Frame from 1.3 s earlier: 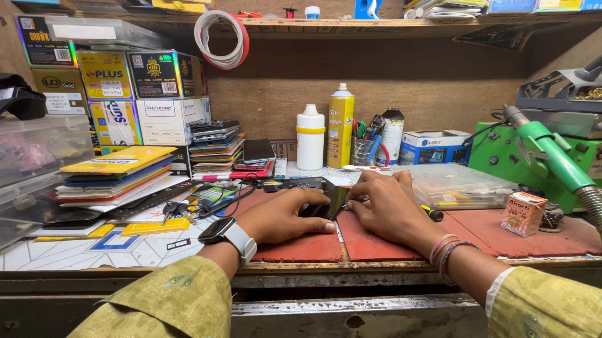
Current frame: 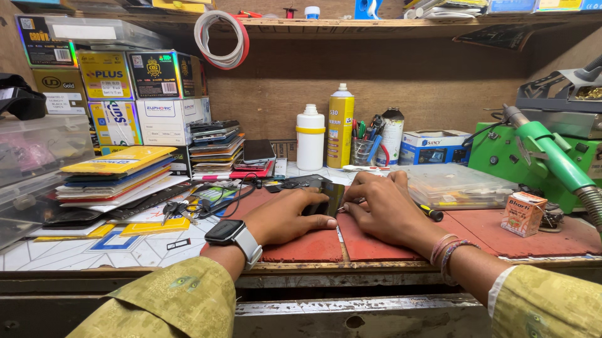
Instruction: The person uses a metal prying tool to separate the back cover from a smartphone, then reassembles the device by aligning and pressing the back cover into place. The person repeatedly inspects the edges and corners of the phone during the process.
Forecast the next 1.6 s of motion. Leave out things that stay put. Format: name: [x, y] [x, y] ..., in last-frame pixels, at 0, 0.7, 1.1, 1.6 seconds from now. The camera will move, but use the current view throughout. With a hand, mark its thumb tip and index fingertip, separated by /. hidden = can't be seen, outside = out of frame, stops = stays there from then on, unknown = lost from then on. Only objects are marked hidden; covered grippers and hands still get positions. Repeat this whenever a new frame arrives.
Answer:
left hand: [336, 224]/[325, 199] [338, 223]/[329, 209] [327, 224]/[328, 202] [324, 222]/[324, 205]

